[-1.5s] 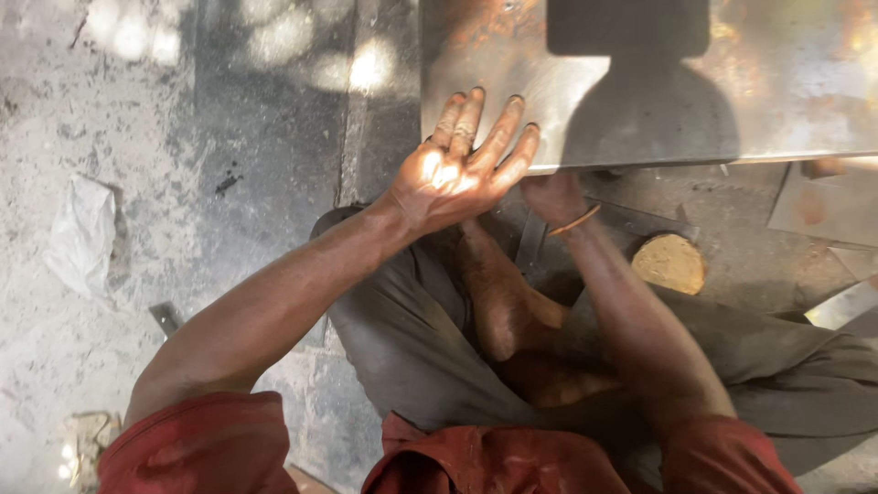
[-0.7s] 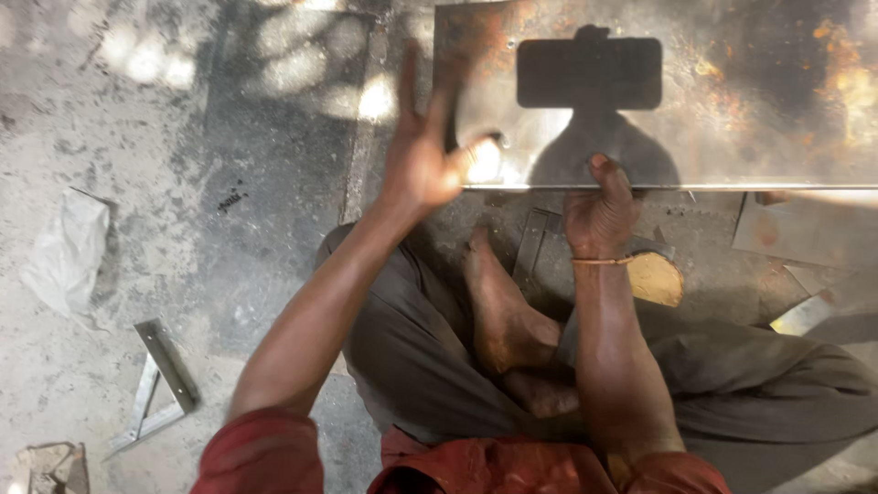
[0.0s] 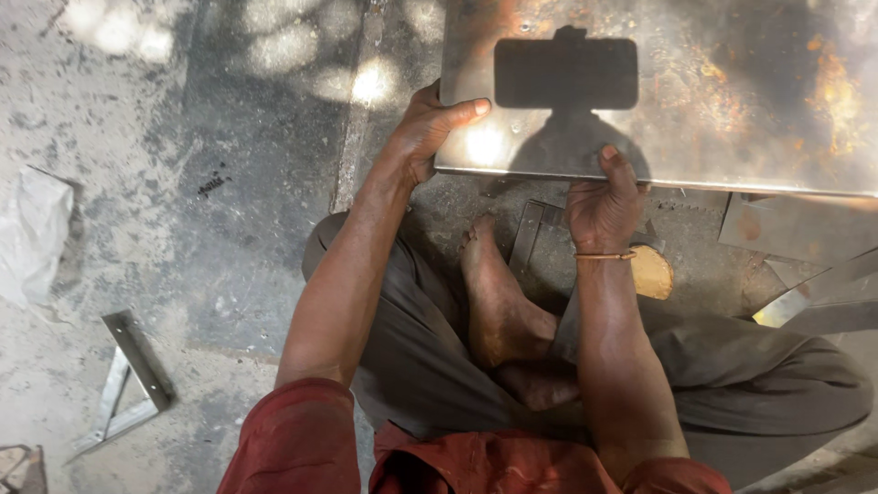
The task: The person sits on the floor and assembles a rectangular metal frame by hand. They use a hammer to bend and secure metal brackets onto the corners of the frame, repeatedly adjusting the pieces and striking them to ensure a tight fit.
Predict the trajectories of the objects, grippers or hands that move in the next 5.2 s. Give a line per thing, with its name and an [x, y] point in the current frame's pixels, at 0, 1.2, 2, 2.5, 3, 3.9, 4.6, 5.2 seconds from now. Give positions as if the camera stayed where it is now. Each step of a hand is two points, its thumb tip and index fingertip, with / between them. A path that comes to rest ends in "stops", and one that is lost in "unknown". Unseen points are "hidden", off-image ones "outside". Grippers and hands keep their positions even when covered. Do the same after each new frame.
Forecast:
rectangular sheet-metal tray with bracket: [672, 85] [733, 87] [702, 123] [692, 110] [694, 94] [714, 81] [700, 83] [691, 80]
wooden-handled ball-peen hammer: hidden hidden [696, 381] [853, 368] [638, 216] [663, 255] [674, 205] [630, 223]
left hand: [486, 111]/[476, 89] [481, 111]/[471, 82] [484, 119]/[478, 90] [479, 114]/[473, 77] [483, 115]/[481, 76] [490, 102]/[484, 67] [498, 123]/[491, 73] [497, 116]/[485, 69]
right hand: [607, 153]/[620, 148] [714, 152]/[722, 148] [715, 485]/[706, 453] [709, 322]/[726, 312] [644, 321]/[696, 234] [643, 355]/[703, 282] [648, 315]/[686, 253] [653, 324]/[687, 260]

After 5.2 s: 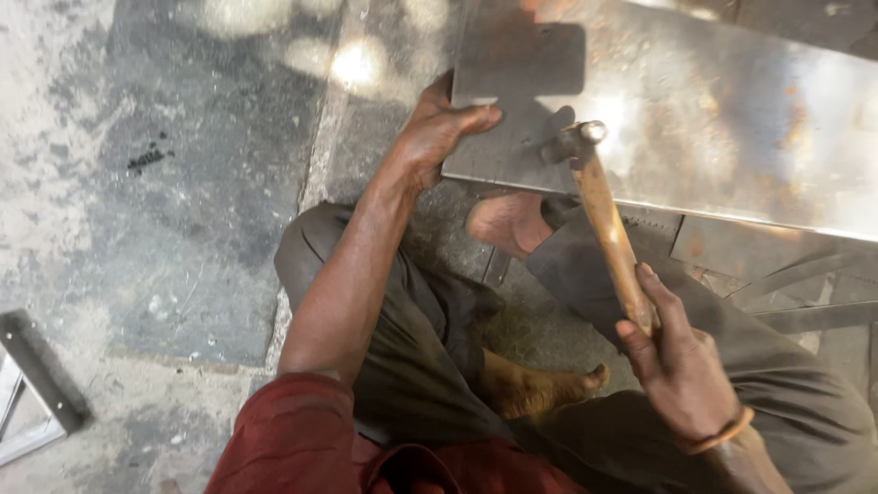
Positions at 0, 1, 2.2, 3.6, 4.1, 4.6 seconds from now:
rectangular sheet-metal tray with bracket: [672, 113] [668, 106] [648, 107] [658, 101] [688, 94] [677, 110]
wooden-handled ball-peen hammer: [610, 233] [853, 321] [714, 189] [716, 186] outside [648, 216]
left hand: [501, 118]/[477, 72] [503, 107]/[485, 64] [517, 89]/[498, 49] [510, 84]/[493, 41] [510, 80]/[495, 38] [512, 86]/[499, 44]
right hand: [630, 326]/[660, 269] [643, 293]/[657, 284] [644, 287]/[662, 264] [684, 280]/[685, 283] [669, 283]/[681, 273] [661, 295]/[663, 291]

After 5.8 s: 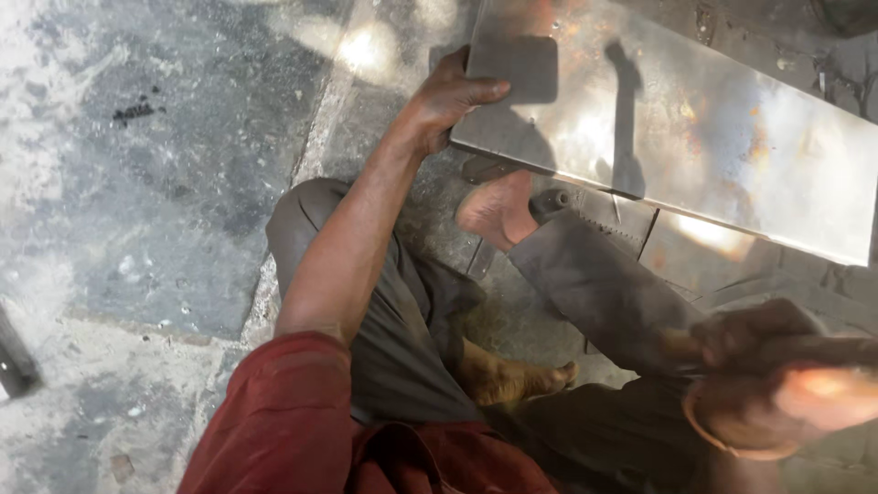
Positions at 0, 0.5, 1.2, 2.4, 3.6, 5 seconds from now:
rectangular sheet-metal tray with bracket: [665, 121] [669, 123] [668, 100] hidden [200, 18] [361, 40]
wooden-handled ball-peen hammer: [803, 364] [592, 200] [650, 317] [670, 214] [670, 214] [650, 214]
long dark steel block: [487, 167] [487, 167] [487, 167] [487, 167] [531, 85] [601, 120]
left hand: [507, 87]/[494, 48] [503, 86]/[494, 49] [492, 69]/[478, 35] outside [405, 92]/[393, 77] [448, 145]/[457, 111]
right hand: [638, 273]/[649, 259] [590, 275]/[605, 265] [670, 363]/[650, 338] outside [482, 119]/[495, 88] [645, 256]/[658, 249]

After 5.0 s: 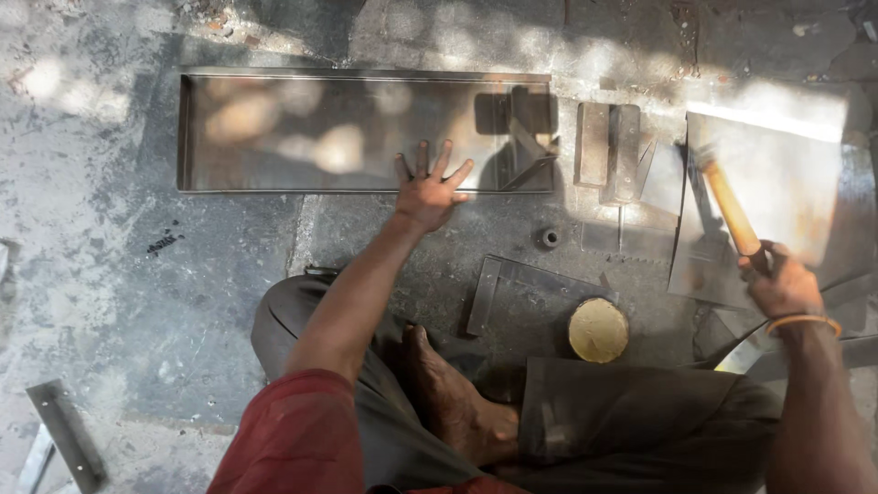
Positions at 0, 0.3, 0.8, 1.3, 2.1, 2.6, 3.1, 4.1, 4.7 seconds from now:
rectangular sheet-metal tray with bracket: [368, 132] [369, 140] [372, 149] [371, 149] [353, 137] [352, 135] [357, 129] [360, 125] [354, 119]
wooden-handled ball-peen hammer: [734, 213] [623, 216] [529, 134] [525, 210] [588, 281] [545, 276] [629, 281] [604, 269] [720, 257]
left hand: [468, 199]/[471, 163] [482, 189]/[480, 155] [484, 205]/[477, 150] [482, 202]/[476, 149] [423, 208]/[431, 164] [421, 209]/[428, 168] [422, 205]/[429, 164] [422, 202]/[425, 161] [418, 200]/[424, 156]
right hand: [735, 267]/[756, 254] [579, 283]/[616, 251] [521, 190]/[542, 149] [531, 258]/[550, 226] [560, 310]/[560, 297] [514, 316]/[520, 301] [552, 306]/[566, 297] [559, 294]/[573, 274] [701, 254]/[701, 256]

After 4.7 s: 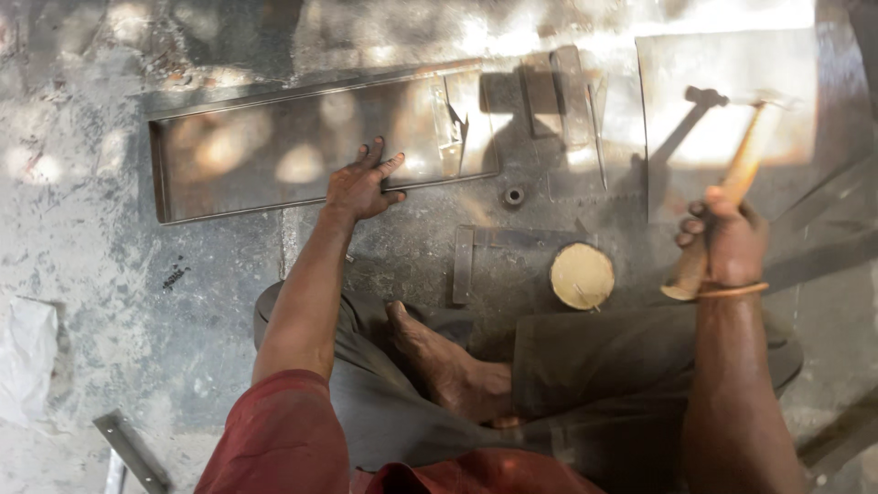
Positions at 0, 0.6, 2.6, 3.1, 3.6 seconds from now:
rectangular sheet-metal tray with bracket: [327, 143] [305, 166] hidden [124, 117] [204, 51]
wooden-handled ball-peen hammer: [724, 192] [760, 235] [788, 358] stops
left hand: [406, 203]/[403, 159] [335, 103]/[330, 86] unknown
right hand: [705, 194]/[708, 196] [761, 227]/[751, 233] unknown

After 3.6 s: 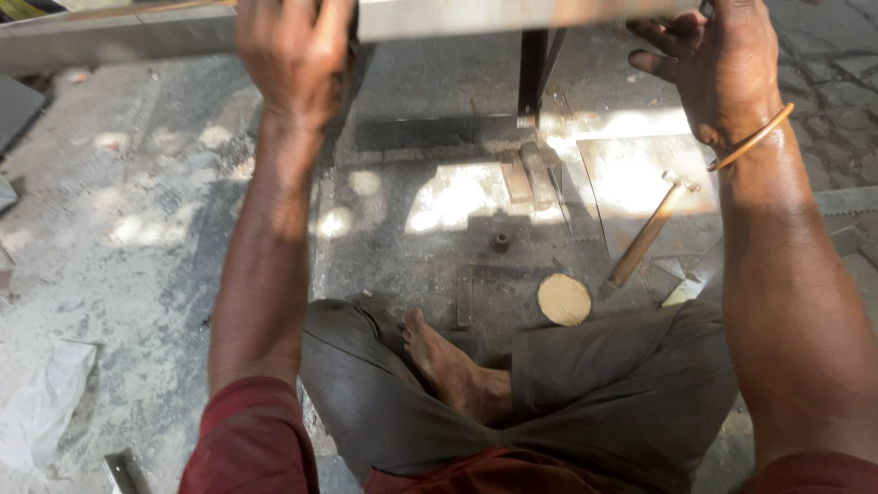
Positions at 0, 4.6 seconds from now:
rectangular sheet-metal tray with bracket: [384, 16] [299, 226]
left hand: outside [314, 185]/[324, 180]
right hand: outside [448, 248]/[460, 252]

